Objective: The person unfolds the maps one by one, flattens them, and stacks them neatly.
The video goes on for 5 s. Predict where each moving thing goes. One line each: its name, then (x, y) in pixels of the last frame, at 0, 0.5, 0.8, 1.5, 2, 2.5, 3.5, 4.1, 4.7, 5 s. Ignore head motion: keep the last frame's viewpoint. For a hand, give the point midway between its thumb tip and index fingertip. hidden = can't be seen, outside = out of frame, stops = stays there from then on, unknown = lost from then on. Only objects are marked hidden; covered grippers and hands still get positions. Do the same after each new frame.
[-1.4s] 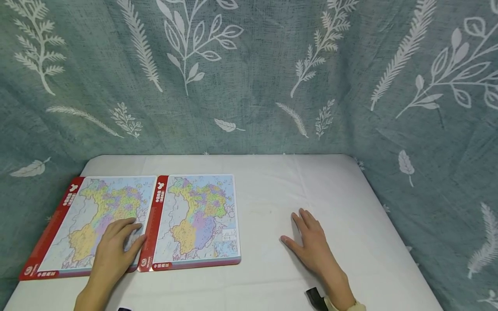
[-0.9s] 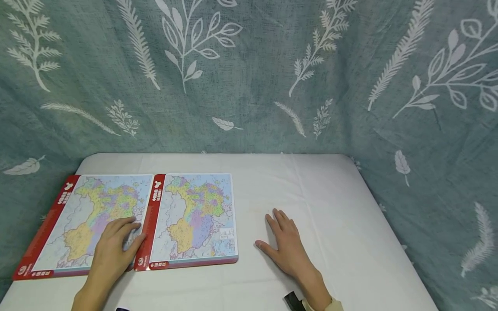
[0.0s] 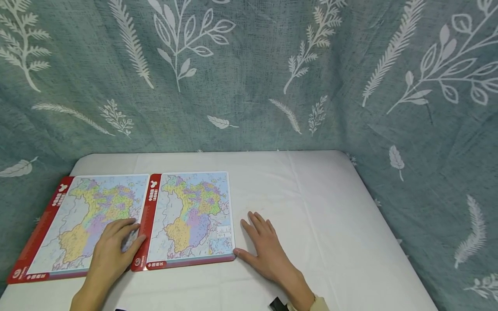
folding map with red border: (186, 219) (186, 219) (186, 219) (188, 218) (188, 218) (188, 216) (192, 215) (196, 212) (203, 209) (206, 208)
right hand: (245, 232) (237, 239) (237, 239) (238, 239) (237, 236) (238, 233) (244, 230) (252, 228) (264, 226) (270, 225)

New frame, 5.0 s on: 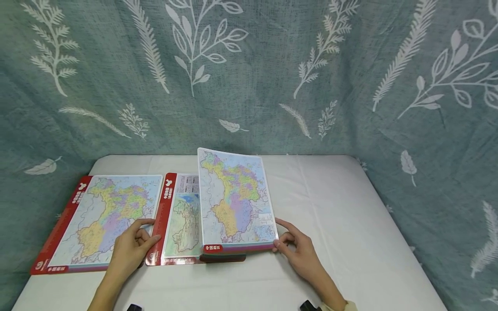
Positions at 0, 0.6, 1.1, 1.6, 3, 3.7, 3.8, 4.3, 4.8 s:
folding map with red border: (216, 209) (223, 208) (228, 207) (234, 208) (245, 208) (251, 209) (252, 209) (258, 209) (262, 210)
right hand: (279, 228) (290, 226) (306, 225) (318, 224) (342, 226) (356, 226) (358, 227) (371, 225) (378, 228)

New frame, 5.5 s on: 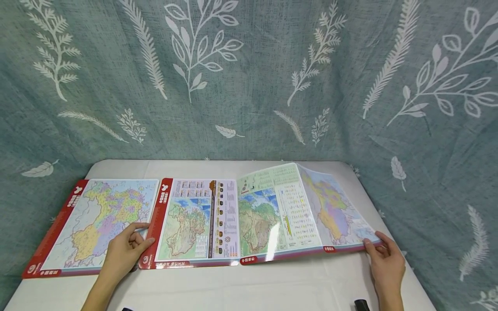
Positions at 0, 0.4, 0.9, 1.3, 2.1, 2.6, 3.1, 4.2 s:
left hand: (163, 229) (163, 229) (163, 229) (160, 228) (153, 227) stops
right hand: (374, 233) (378, 236) (379, 239) (379, 239) (366, 234) (352, 231) (330, 229) (295, 228)

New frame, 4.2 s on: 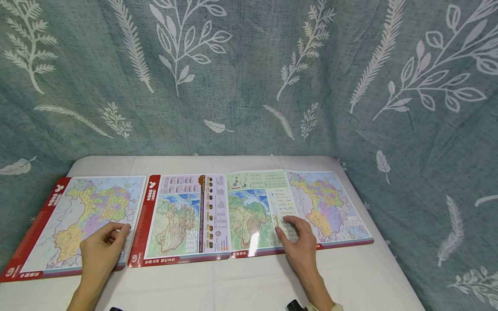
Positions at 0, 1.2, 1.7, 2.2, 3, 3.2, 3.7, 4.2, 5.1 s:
left hand: (138, 224) (135, 223) (128, 222) (121, 221) (99, 224) (94, 224) (78, 227) (67, 229) (57, 230)
right hand: (285, 221) (262, 222) (252, 223) (243, 225) (221, 226) (214, 226) (197, 232) (186, 236) (165, 237)

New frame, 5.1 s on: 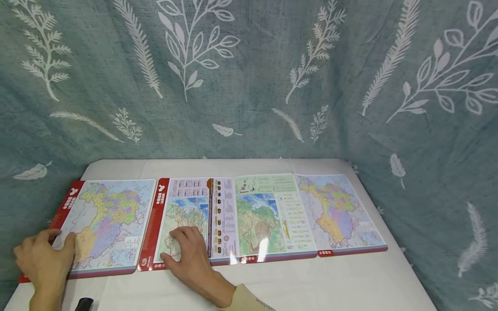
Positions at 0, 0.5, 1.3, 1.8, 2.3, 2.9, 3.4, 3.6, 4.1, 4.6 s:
folding map with red border: (92, 227) (94, 227) (108, 225) (117, 224) (126, 225) (134, 226) (141, 226) (144, 227) (152, 226) (161, 224)
left hand: (71, 232) (56, 240) (68, 237) (76, 237) (84, 236) (96, 235) (103, 235) (104, 234) (111, 234) (124, 231)
right hand: (174, 241) (166, 246) (163, 249) (166, 247) (172, 243) (181, 239) (190, 238) (193, 237) (201, 238) (211, 235)

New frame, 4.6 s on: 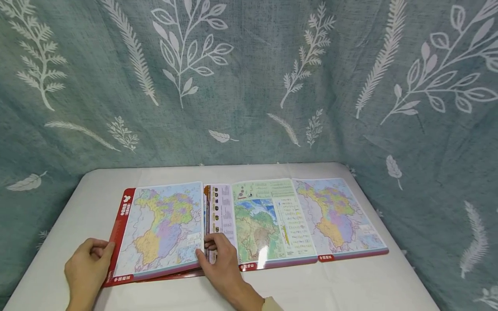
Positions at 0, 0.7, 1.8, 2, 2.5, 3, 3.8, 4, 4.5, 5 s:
folding map with red border: (157, 232) (171, 231) (184, 230) (185, 230) (186, 230) (186, 229) (186, 228) (186, 227) (186, 227) (196, 221)
left hand: (119, 240) (135, 240) (151, 242) (154, 242) stops
right hand: (208, 242) (223, 242) (236, 242) (237, 241) (239, 240) (239, 240) (235, 239) (233, 246) (230, 255) (245, 247)

